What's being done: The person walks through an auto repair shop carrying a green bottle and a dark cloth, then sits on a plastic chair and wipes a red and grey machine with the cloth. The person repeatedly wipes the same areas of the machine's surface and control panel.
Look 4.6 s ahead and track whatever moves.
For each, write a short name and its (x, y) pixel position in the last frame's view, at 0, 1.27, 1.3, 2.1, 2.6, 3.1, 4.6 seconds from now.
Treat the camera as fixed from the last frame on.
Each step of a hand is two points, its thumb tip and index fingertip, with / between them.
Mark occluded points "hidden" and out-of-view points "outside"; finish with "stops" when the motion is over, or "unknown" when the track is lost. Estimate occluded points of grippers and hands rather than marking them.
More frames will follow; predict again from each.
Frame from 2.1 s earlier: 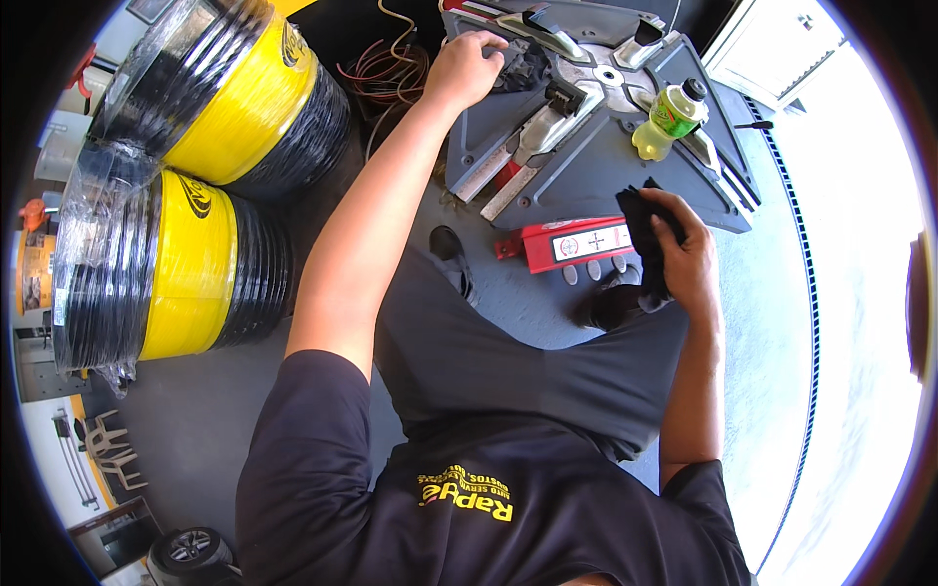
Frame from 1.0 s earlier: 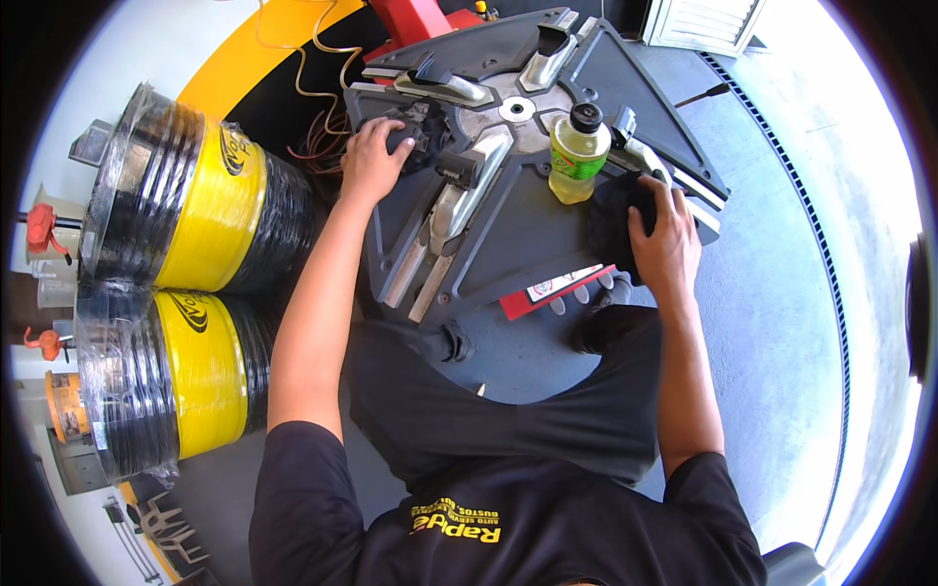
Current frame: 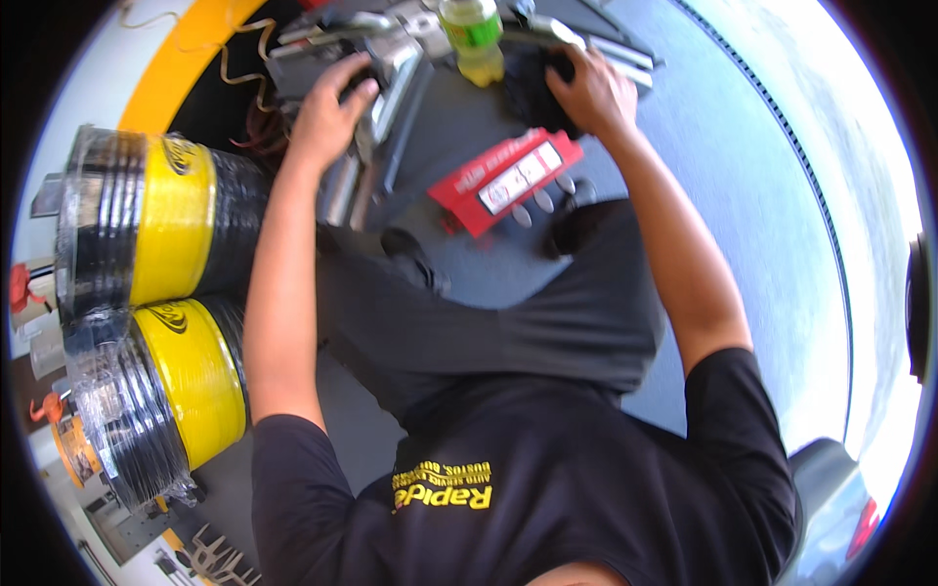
left hand: (370, 83)/(362, 59) (383, 71)/(372, 56) (384, 71)/(374, 55) (383, 59)/(377, 49) stops

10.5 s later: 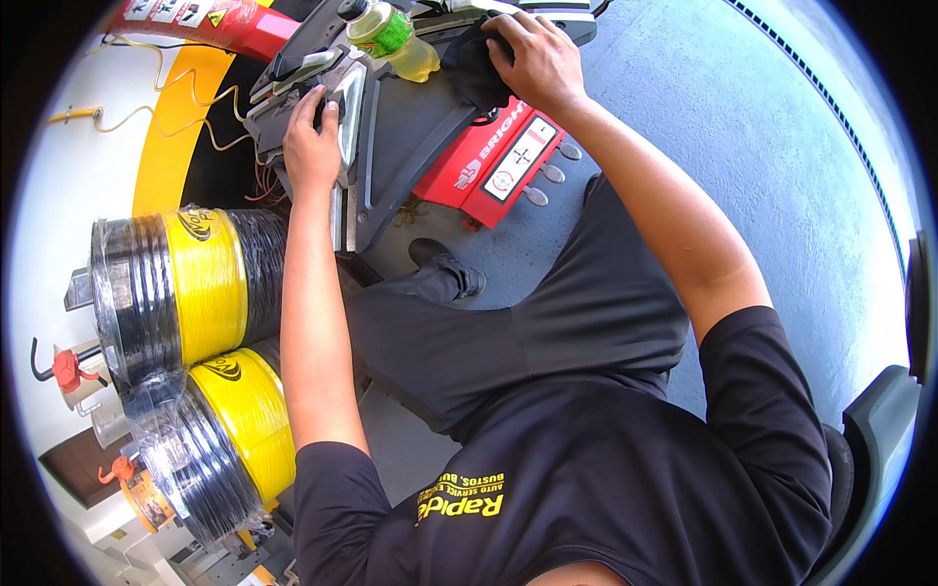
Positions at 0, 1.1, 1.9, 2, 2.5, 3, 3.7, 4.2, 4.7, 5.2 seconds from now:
dark cloth: (473, 67) (454, 63) (418, 118) (392, 183) (395, 296) (382, 296) (367, 146) (399, 137) (404, 126) (374, 138)
right hand: (488, 42)/(489, 26) (495, 43)/(493, 28) (532, 52)/(525, 41) (519, 100)/(506, 90) (453, 298)/(412, 254) (444, 304)/(413, 233) (443, 164)/(402, 115) (441, 175)/(416, 136) (460, 165)/(427, 130) (473, 158)/(435, 123)

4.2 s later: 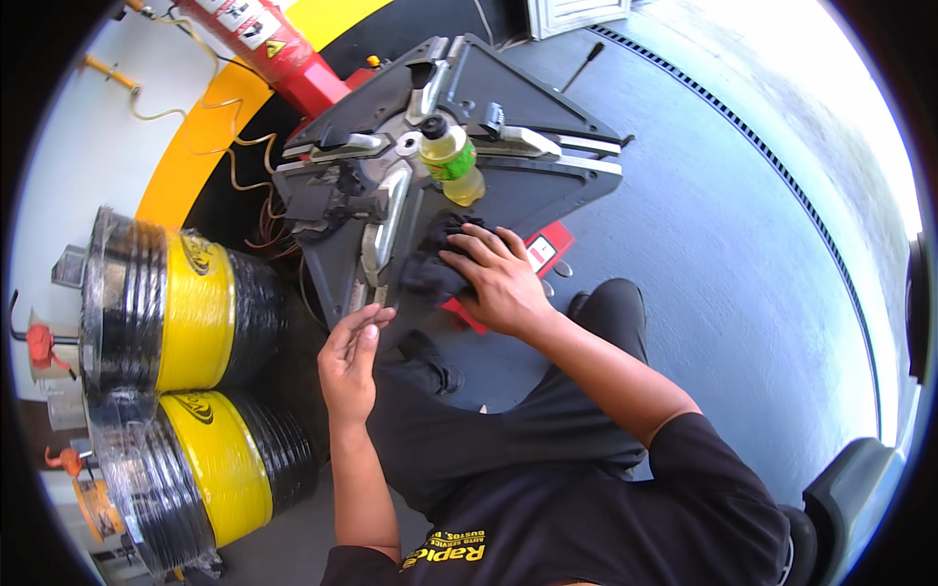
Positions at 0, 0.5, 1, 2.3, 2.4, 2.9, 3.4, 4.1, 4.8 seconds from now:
dark cloth: (443, 261) (453, 255) (467, 253) (554, 197) (560, 188) (522, 205) (545, 200) stops
green-labelled plastic bottle: (451, 161) (451, 161) (451, 161) (451, 161) (451, 161) (451, 161) (449, 164) (399, 282) (401, 299)
dark grey sandpaper sheet: (311, 199) (311, 199) (311, 199) (317, 190) (315, 182) (309, 184) (297, 322) (322, 313) (352, 319)
left hand: (369, 327)/(374, 306) (371, 294)/(378, 275) (317, 257)/(322, 245) (307, 196)/(291, 178) (304, 186)/(292, 167) (281, 182)/(278, 179) (280, 302)/(270, 282) (307, 292)/(310, 285) (346, 306)/(338, 291)
right hand: (462, 293)/(447, 253) (480, 287)/(458, 250) (492, 282)/(466, 245) (557, 216)/(546, 187) (566, 205)/(557, 177) (519, 224)/(521, 157) (435, 180)/(468, 130) (433, 295)/(398, 251) (433, 308)/(395, 267)

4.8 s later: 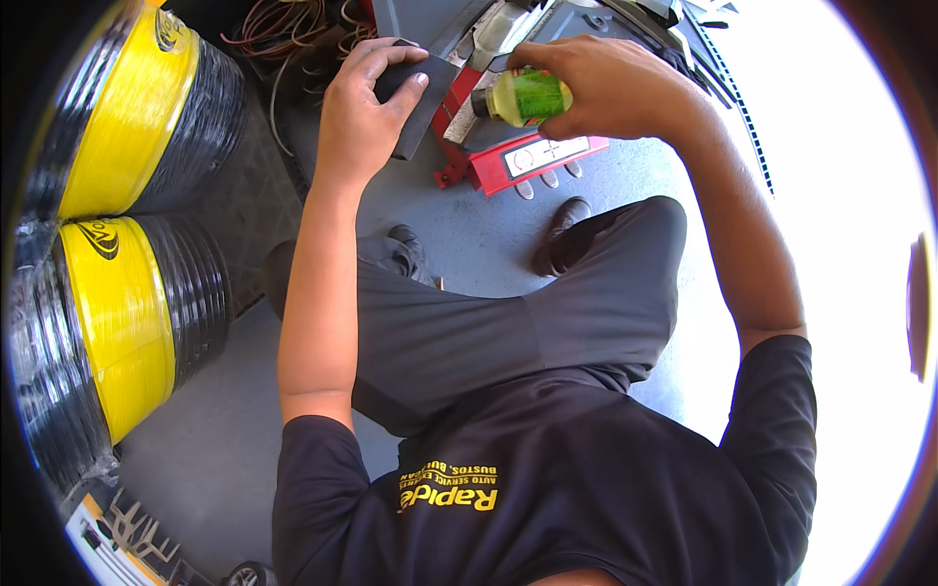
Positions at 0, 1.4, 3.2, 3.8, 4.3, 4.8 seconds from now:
green-labelled plastic bottle: (528, 97) (671, 39) (660, 74) stops
dark grey sandpaper sheet: (416, 100) (468, 74) (431, 104) (437, 96) (440, 83) (442, 89)
left hand: (422, 77)/(419, 56) (451, 110)/(478, 85) (424, 155)/(478, 92) (431, 128)/(475, 91) (419, 124)/(478, 81) (410, 138)/(474, 86)
right hand: (555, 126)/(519, 63) (635, 17)/outside (541, 61)/(532, 44) (537, 75)/(539, 50) (528, 72)/(541, 59) (529, 71)/(539, 57)

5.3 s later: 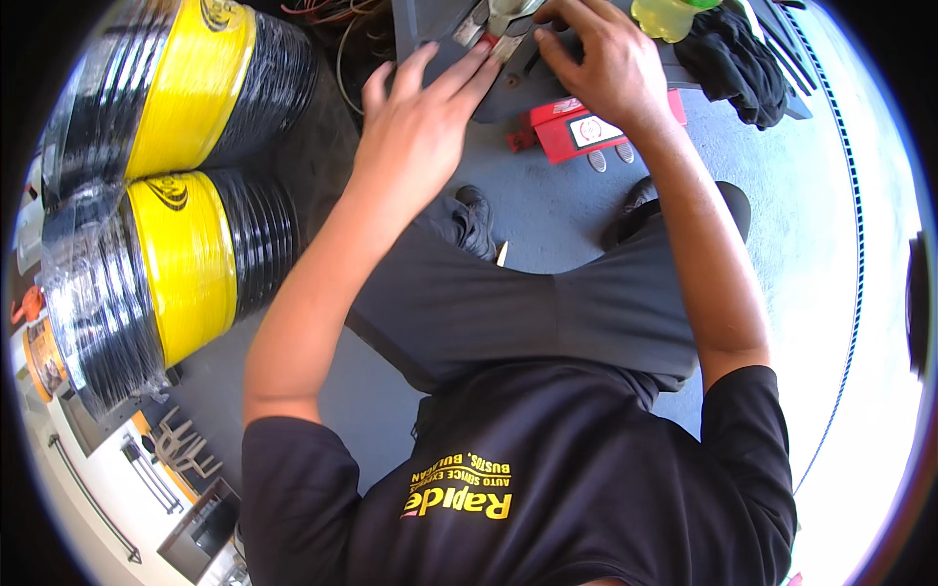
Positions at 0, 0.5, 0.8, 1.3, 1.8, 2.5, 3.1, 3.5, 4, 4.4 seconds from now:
dark grey sandpaper sheet: (443, 66) (443, 67) (456, 50) (449, 53) (456, 48) (436, 71) (419, 90) (429, 77) (446, 54) (469, 51)
left hand: (434, 114)/(492, 61) (432, 117)/(493, 63) (445, 98)/(497, 47) (437, 103)/(498, 46) (448, 92)/(502, 44) (416, 125)/(484, 65) (405, 143)/(466, 88) (424, 128)/(471, 81) (428, 99)/(490, 51) (450, 91)/(503, 44)
right hand: (553, 37)/(562, 15) (546, 37)/(558, 22) (546, 34)/(554, 16) (543, 34)/(554, 16) (549, 34)/(557, 14) (541, 37)/(556, 21) (537, 36)/(554, 21) (539, 37)/(556, 21) (528, 35)/(536, 21) (539, 39)/(550, 26)

